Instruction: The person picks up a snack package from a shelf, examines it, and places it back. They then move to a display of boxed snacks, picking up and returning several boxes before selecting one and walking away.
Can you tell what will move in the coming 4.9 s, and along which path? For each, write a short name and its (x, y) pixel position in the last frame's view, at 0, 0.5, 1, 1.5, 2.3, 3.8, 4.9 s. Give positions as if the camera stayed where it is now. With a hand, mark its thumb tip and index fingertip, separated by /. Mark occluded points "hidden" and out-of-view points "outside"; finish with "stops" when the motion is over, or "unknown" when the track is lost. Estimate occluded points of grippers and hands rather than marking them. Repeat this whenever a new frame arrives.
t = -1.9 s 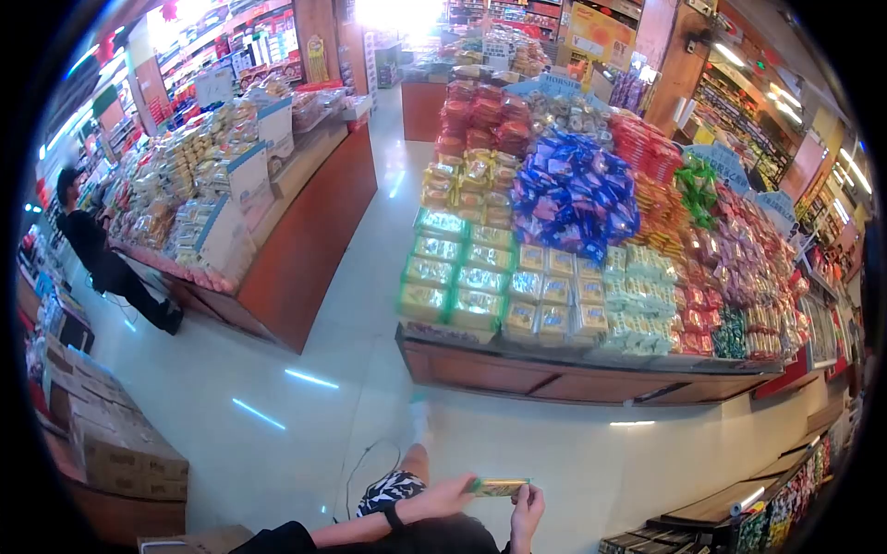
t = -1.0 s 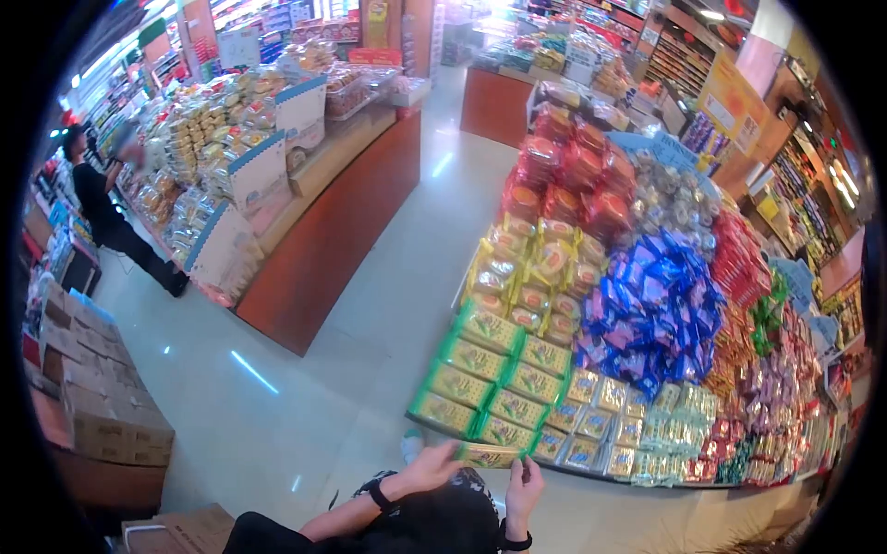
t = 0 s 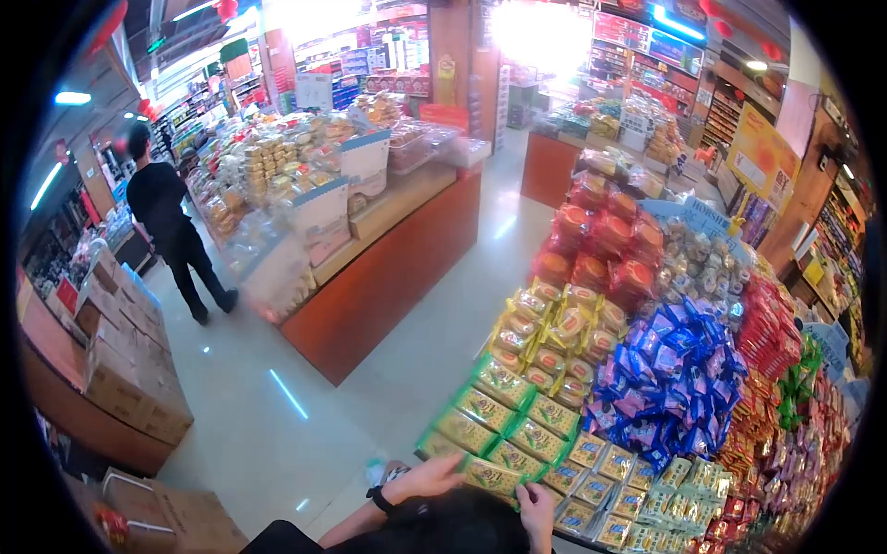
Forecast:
green-edged gold snack package: (489, 475) (453, 479) (448, 471) (448, 455) stops
left hand: (465, 476)/(461, 466) (425, 487)/(427, 475) (419, 472)/(419, 454) (434, 466)/(425, 437) (434, 460)/(426, 431) (363, 536)/(372, 531) unknown
right hand: (519, 487)/(520, 488) (484, 480)/(489, 482) (461, 488)/(483, 468) (459, 482)/(480, 454) (462, 477)/(483, 449) (439, 492)/(442, 465) unknown

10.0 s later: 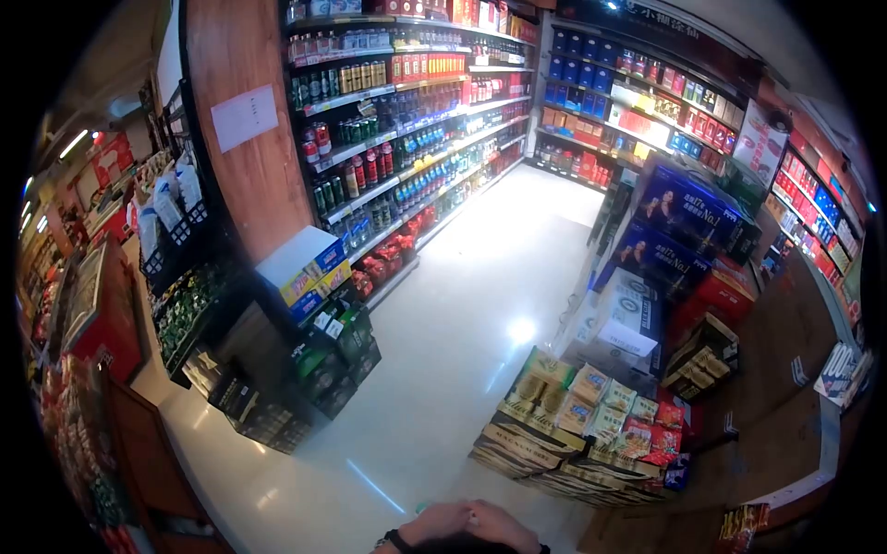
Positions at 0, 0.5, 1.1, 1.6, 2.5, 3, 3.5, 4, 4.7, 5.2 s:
green-edged gold snack package: (547, 370) (547, 370) (547, 370) (550, 368) (535, 372) (497, 393) (478, 417) (412, 476) outside outside
left hand: (470, 515)/(468, 508) (473, 490)/(472, 490) (508, 390)/(506, 379) (526, 369)/(525, 363) (519, 372)/(521, 366) (478, 397)/(475, 394) (473, 433)/(461, 430) (405, 499)/(390, 498) outside outside
right hand: (461, 524)/(457, 506) (470, 498)/(469, 483) (528, 399)/(549, 381) (535, 392)/(551, 379) (532, 395)/(550, 381) (509, 414)/(521, 394) (501, 414)/(506, 392) (428, 463)/(428, 444) outside/(304, 549) outside/(293, 548)

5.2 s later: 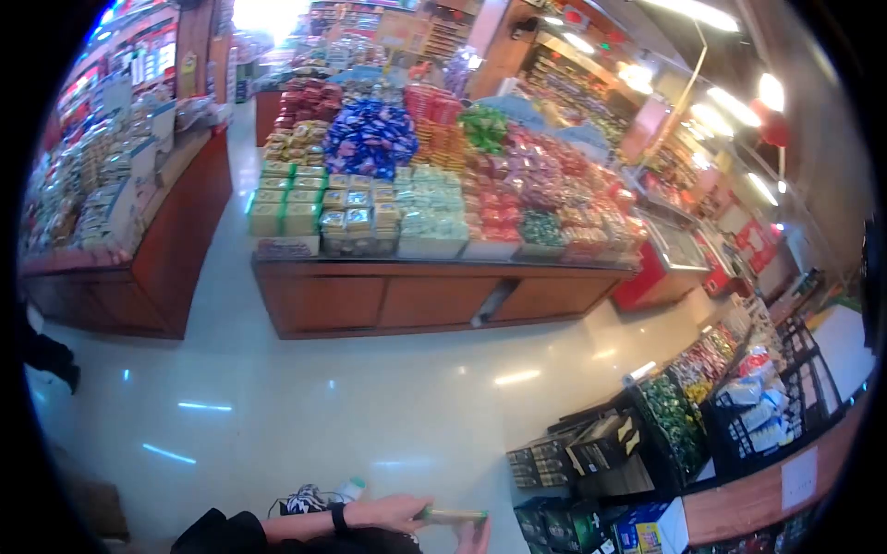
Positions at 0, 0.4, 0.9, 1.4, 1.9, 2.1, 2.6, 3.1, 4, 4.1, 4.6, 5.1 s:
green-edged gold snack package: (452, 515) (456, 494) (464, 501) (423, 450) (339, 375) (327, 367) (303, 306) (295, 250) (268, 191) (270, 188) (274, 179) (275, 178)
left hand: (430, 526)/(429, 511) (444, 510)/(429, 498) (457, 520)/(446, 508) (410, 466)/(399, 455) (323, 395)/(324, 383) (309, 381)/(310, 371) (292, 320)/(290, 315) (285, 259)/(283, 257) (257, 194)/(255, 189) (260, 188)/(255, 186) (266, 184)/(259, 175) (267, 185)/(262, 174)
right hand: (468, 525)/(480, 513) (474, 502)/(486, 487) (477, 504)/(486, 486) (436, 458)/(450, 442) (347, 379)/(361, 365) (340, 372)/(352, 359) (312, 303)/(322, 293) (304, 247)/(311, 237) (273, 198)/(288, 180) (277, 195)/(290, 177) (285, 185)/(288, 174) (285, 183)/(286, 174)

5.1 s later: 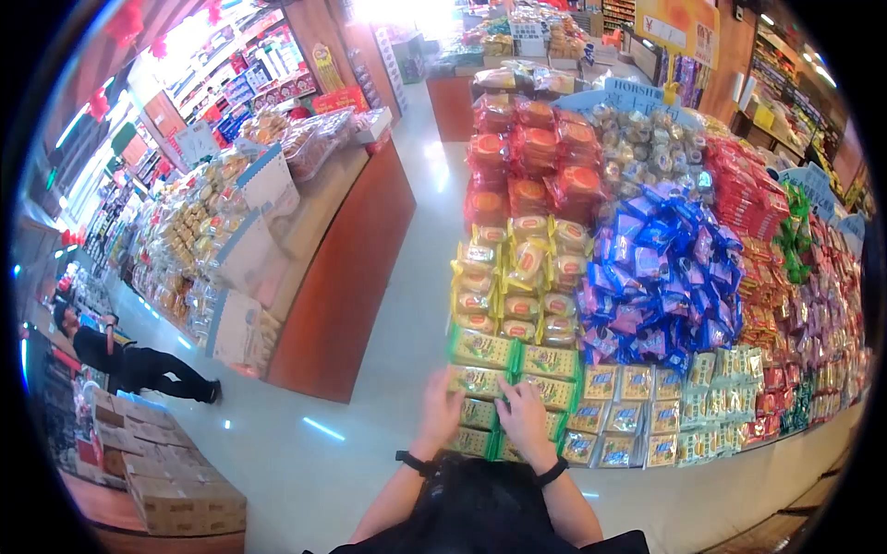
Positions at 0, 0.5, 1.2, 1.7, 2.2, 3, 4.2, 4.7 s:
left hand: (462, 396)/(450, 369) (462, 394)/(450, 368) (459, 419)/(446, 402) (465, 482)/(474, 469) (409, 528)/(422, 523) outside outside outside
right hand: (499, 404)/(501, 382) (497, 403)/(500, 382) (497, 431)/(503, 414) (466, 490)/(463, 476) (409, 529)/(411, 520) outside outside outside

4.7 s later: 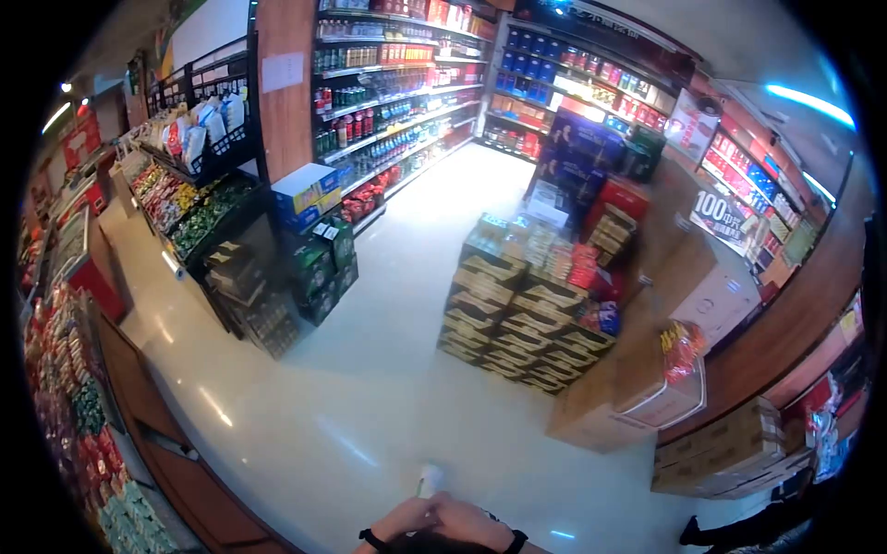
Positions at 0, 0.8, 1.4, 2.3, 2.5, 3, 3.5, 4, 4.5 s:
left hand: (445, 518)/(447, 508) (502, 449)/(497, 447) (512, 423)/(510, 415) (497, 319)/(492, 327) (495, 317)/(488, 324) (510, 278)/(506, 285) (499, 257)/(497, 260) (480, 213)/(477, 205) (482, 218)/(481, 218)
right hand: (436, 529)/(440, 520) (506, 457)/(503, 447) (516, 428)/(513, 423) (491, 325)/(492, 327) (494, 315)/(494, 316) (512, 276)/(509, 278) (511, 248)/(507, 248) (483, 220)/(496, 215) (480, 219)/(498, 221)

